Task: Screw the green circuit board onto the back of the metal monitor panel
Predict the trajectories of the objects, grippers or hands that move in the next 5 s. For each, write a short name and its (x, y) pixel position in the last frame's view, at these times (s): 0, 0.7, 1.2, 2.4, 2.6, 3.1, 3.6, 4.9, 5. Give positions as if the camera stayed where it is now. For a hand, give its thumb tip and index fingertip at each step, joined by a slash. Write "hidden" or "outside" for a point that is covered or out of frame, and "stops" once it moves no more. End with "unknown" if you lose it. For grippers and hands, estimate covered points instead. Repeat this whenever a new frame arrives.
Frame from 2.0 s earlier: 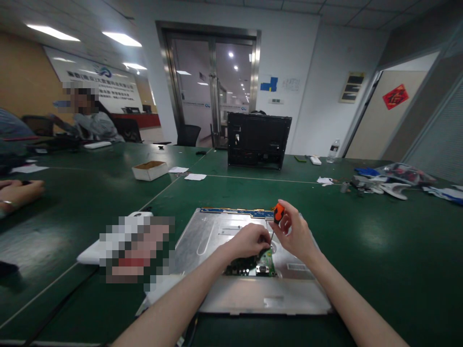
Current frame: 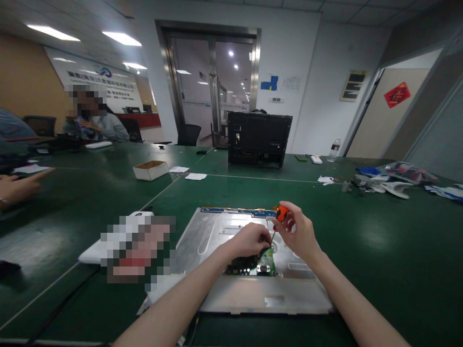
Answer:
right hand: (275, 220)/(279, 205) (278, 220)/(280, 203) (273, 208)/(276, 205) (266, 211)/(277, 217) (276, 217)/(272, 212) (277, 214)/(273, 210) (273, 214)/(272, 210) (276, 220)/(271, 210) (271, 218)/(274, 211)

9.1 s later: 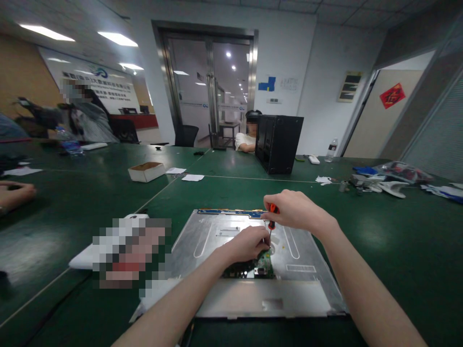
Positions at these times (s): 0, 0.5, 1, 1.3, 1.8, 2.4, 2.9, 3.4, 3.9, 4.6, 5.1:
orange and black screwdriver: (272, 222) (272, 222) (272, 222) (273, 220) (276, 215) (278, 214) (282, 212) (296, 206) (300, 219) (301, 230) (278, 234)
left hand: (265, 248)/(267, 249) (266, 247)/(265, 248) (265, 248)/(266, 248) (265, 247)/(267, 249) (263, 243)/(266, 240) (235, 230)/(237, 230) (247, 228)/(247, 230) (264, 273)/(273, 277) (266, 277)/(271, 281) (272, 317)/(281, 297) (280, 334)/(279, 293)
right hand: (265, 217)/(272, 213) (270, 216)/(270, 212) (271, 217)/(270, 211) (267, 216)/(272, 211) (271, 210)/(276, 206) (275, 208)/(280, 204) (278, 206)/(282, 201) (294, 204)/(298, 199) (302, 217)/(304, 211) (305, 211)/(304, 217) (276, 213)/(278, 219)

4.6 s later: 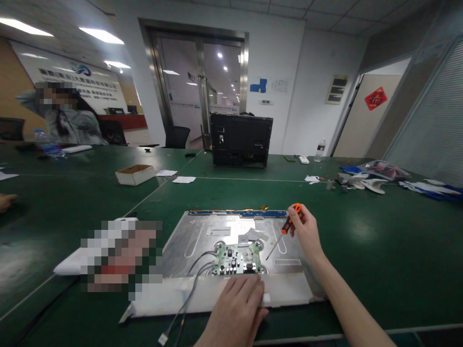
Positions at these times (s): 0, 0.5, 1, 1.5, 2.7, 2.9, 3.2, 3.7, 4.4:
orange and black screwdriver: (287, 227) (265, 232) (270, 233) (269, 235) (269, 240) (269, 240) (269, 240) (267, 244) (268, 245)
left hand: (259, 310)/(268, 291) (267, 325)/(267, 287) (267, 325)/(268, 286) (266, 322)/(267, 286) stops
right hand: (289, 209)/(290, 215) (262, 212)/(265, 218) (268, 216)/(270, 220) (266, 217)/(268, 222) (263, 231)/(264, 221) (262, 234)/(263, 223) (266, 238)/(263, 223) (261, 238)/(262, 227) (261, 240)/(261, 228)

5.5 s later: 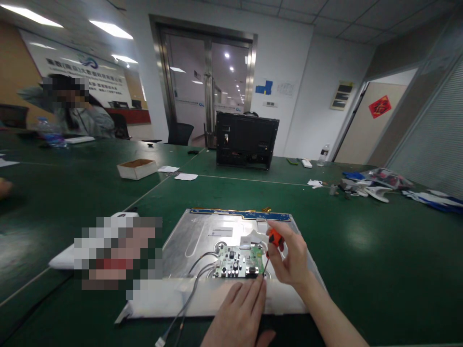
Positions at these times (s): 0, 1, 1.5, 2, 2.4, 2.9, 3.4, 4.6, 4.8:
left hand: (263, 329)/(267, 287) (264, 328)/(269, 287) (266, 327)/(268, 287) (269, 330)/(268, 287) (273, 332)/(267, 288) (275, 335)/(268, 287) (275, 335)/(268, 287) (267, 331)/(269, 287) (268, 331)/(268, 288)
right hand: (271, 245)/(267, 226) (270, 244)/(268, 226) (270, 241)/(269, 226) (272, 244)/(269, 225) (272, 243)/(270, 226) (265, 240)/(270, 227) stops

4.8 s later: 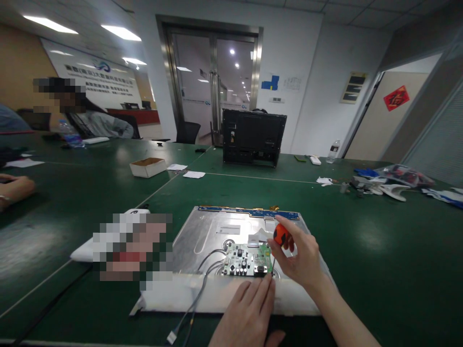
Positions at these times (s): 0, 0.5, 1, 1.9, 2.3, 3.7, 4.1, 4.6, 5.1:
left hand: (277, 330)/(277, 287) (274, 329)/(276, 286) (279, 330)/(276, 286) (281, 334)/(276, 287) (284, 335)/(277, 286) (276, 331)/(279, 286) (283, 335)/(279, 288) (281, 281)/(278, 260) unknown
right hand: (272, 239)/(275, 220) (275, 240)/(280, 224) (281, 241)/(278, 222) (275, 240)/(279, 225) (279, 240)/(280, 226) (274, 240)/(276, 220) (280, 240)/(280, 224) (277, 240)/(281, 228) (276, 238)/(277, 218)

